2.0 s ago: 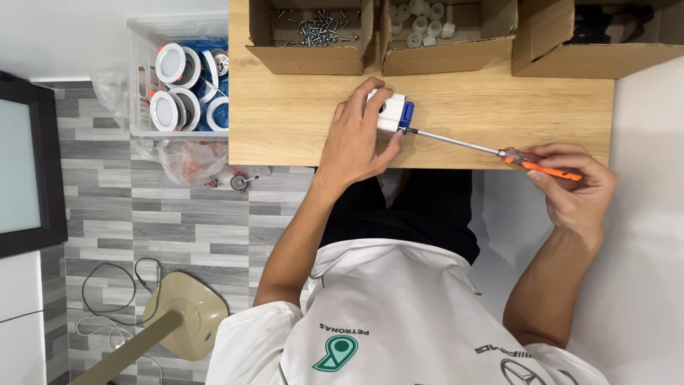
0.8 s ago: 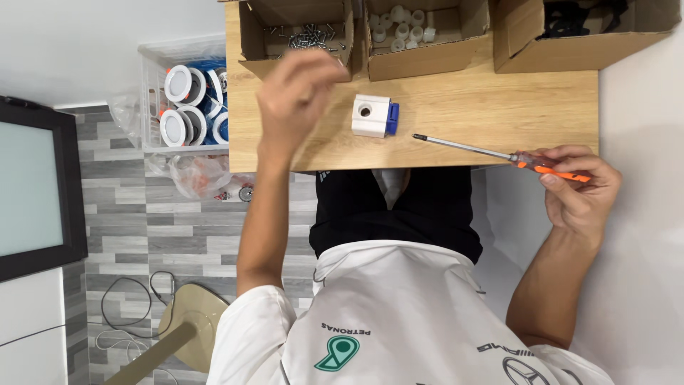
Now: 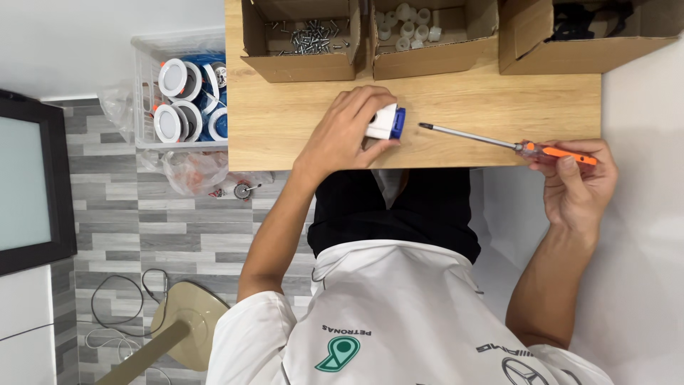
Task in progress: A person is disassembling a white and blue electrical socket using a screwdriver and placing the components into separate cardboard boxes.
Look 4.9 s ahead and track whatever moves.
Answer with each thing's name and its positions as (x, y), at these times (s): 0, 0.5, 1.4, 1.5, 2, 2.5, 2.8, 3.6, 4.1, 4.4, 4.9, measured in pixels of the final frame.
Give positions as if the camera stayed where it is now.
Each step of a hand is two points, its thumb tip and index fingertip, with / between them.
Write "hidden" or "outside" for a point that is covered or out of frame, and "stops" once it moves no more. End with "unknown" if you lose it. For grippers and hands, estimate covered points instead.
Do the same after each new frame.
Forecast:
orange-handled screwdriver: (513, 145) (500, 149) (493, 151) stops
left hand: (399, 143)/(394, 103) (404, 149)/(399, 118) stops
right hand: (564, 156)/(561, 149) (550, 156)/(550, 151) (539, 156)/(538, 151) (538, 154)/(538, 153) (532, 158)/(527, 157) (530, 161)/(530, 143) (525, 161)/(529, 151) (523, 164)/(538, 148) (527, 158)/(531, 152) (531, 148)/(520, 148) (516, 169)/(533, 145)

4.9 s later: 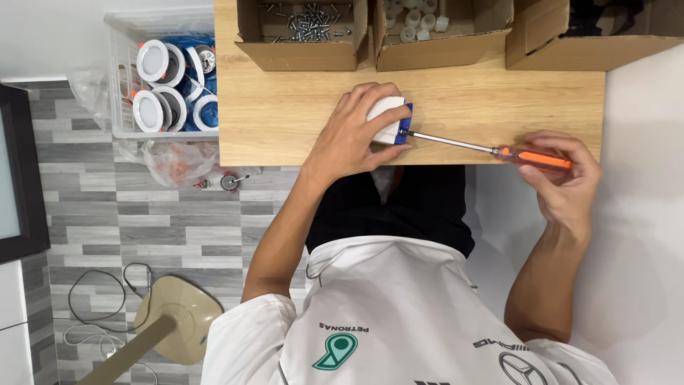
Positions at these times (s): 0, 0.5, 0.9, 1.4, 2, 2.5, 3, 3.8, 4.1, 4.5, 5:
orange-handled screwdriver: (494, 151) (496, 151) (496, 153) (496, 153) (495, 153) (495, 153) (497, 157) (506, 154) (509, 149) (517, 141) (514, 136)
small silver screw: (403, 133) (404, 131) (403, 133) (404, 132) (403, 131) (403, 132) (404, 130) (414, 140) (349, 53) hidden hidden
left hand: (410, 143)/(407, 116) (410, 143)/(408, 115) (410, 144)/(408, 114) (408, 144)/(408, 116) (398, 137)/(407, 111) (398, 138)/(407, 111) (397, 139)/(406, 114) (410, 139)/(408, 137) (345, 56)/(338, 57) (361, 67)/(349, 70) (417, 136)/(406, 92)
right hand: (520, 168)/(538, 144) (522, 170)/(537, 160) (530, 159)/(534, 155) (537, 153)/(537, 152) (537, 153)/(533, 152) (536, 150)/(527, 153) (519, 181)/(540, 161) (546, 169)/(548, 160) (546, 164)/(547, 158) (562, 156)/(556, 147) (569, 147)/(563, 142)

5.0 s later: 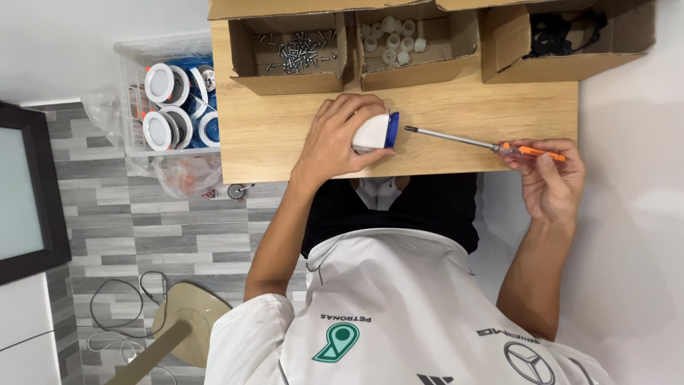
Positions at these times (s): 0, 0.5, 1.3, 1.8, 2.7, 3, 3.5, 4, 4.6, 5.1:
orange-handled screwdriver: (491, 145) (493, 151) (486, 153) (487, 152) (483, 165) (483, 165) (483, 151) stops
left hand: (395, 153)/(384, 113) (397, 140)/(381, 126) (391, 137)/(393, 125) (391, 136)/(396, 125) stops
right hand: (541, 154)/(536, 150) (546, 157)/(544, 153) (536, 150)/(532, 147) (536, 148)/(533, 147) (533, 152)/(513, 179) (524, 155)/(519, 189) (521, 156)/(518, 142) (511, 165)/(522, 133) (511, 167)/(521, 136) (514, 157)/(535, 141)

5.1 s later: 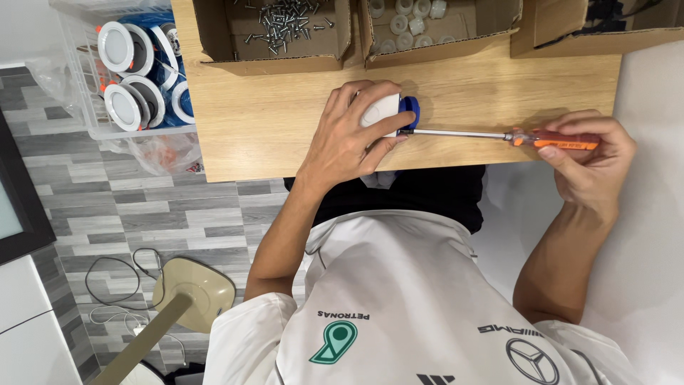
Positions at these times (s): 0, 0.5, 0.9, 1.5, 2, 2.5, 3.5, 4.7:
right hand: (540, 149)/(566, 132) (540, 145)/(555, 132) (548, 131)/(545, 130) (542, 143)/(544, 133) (553, 131)/(539, 134) (553, 138)/(542, 128) (537, 153)/(550, 130) (553, 131)/(546, 122)

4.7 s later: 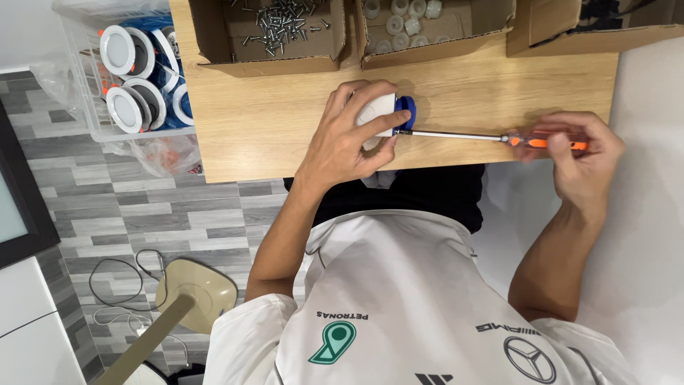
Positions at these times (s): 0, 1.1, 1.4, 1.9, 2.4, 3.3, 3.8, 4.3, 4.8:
orange-handled screwdriver: (500, 138) (503, 138) (505, 135) (506, 137) (514, 141) (519, 135) (519, 129) (511, 134) (505, 139)
left hand: (394, 133)/(407, 116) (398, 129)/(408, 115) (395, 129)/(407, 116) (399, 130)/(407, 115) (402, 132)/(402, 132) (296, 29)/(272, 45) (402, 138)/(390, 93) (399, 134)/(391, 114) (398, 138)/(400, 123)
right hand: (551, 129)/(544, 121) (559, 132)/(544, 128) (546, 142)/(560, 132) (553, 134)/(554, 132) (565, 147)/(571, 140) (571, 153)/(577, 146) (573, 147)/(577, 138) (570, 143)/(570, 136) (562, 145)/(564, 137)

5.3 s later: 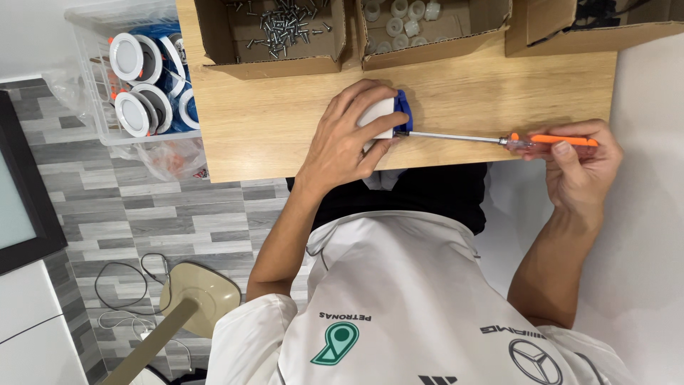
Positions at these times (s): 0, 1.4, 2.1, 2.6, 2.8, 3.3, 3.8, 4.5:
right hand: (557, 142)/(558, 136) (529, 154)/(550, 134) (525, 156)/(546, 135) (528, 154)/(550, 142) (542, 153)/(541, 129) (525, 159)/(546, 144) (526, 157)/(549, 145) (527, 154)/(548, 134)

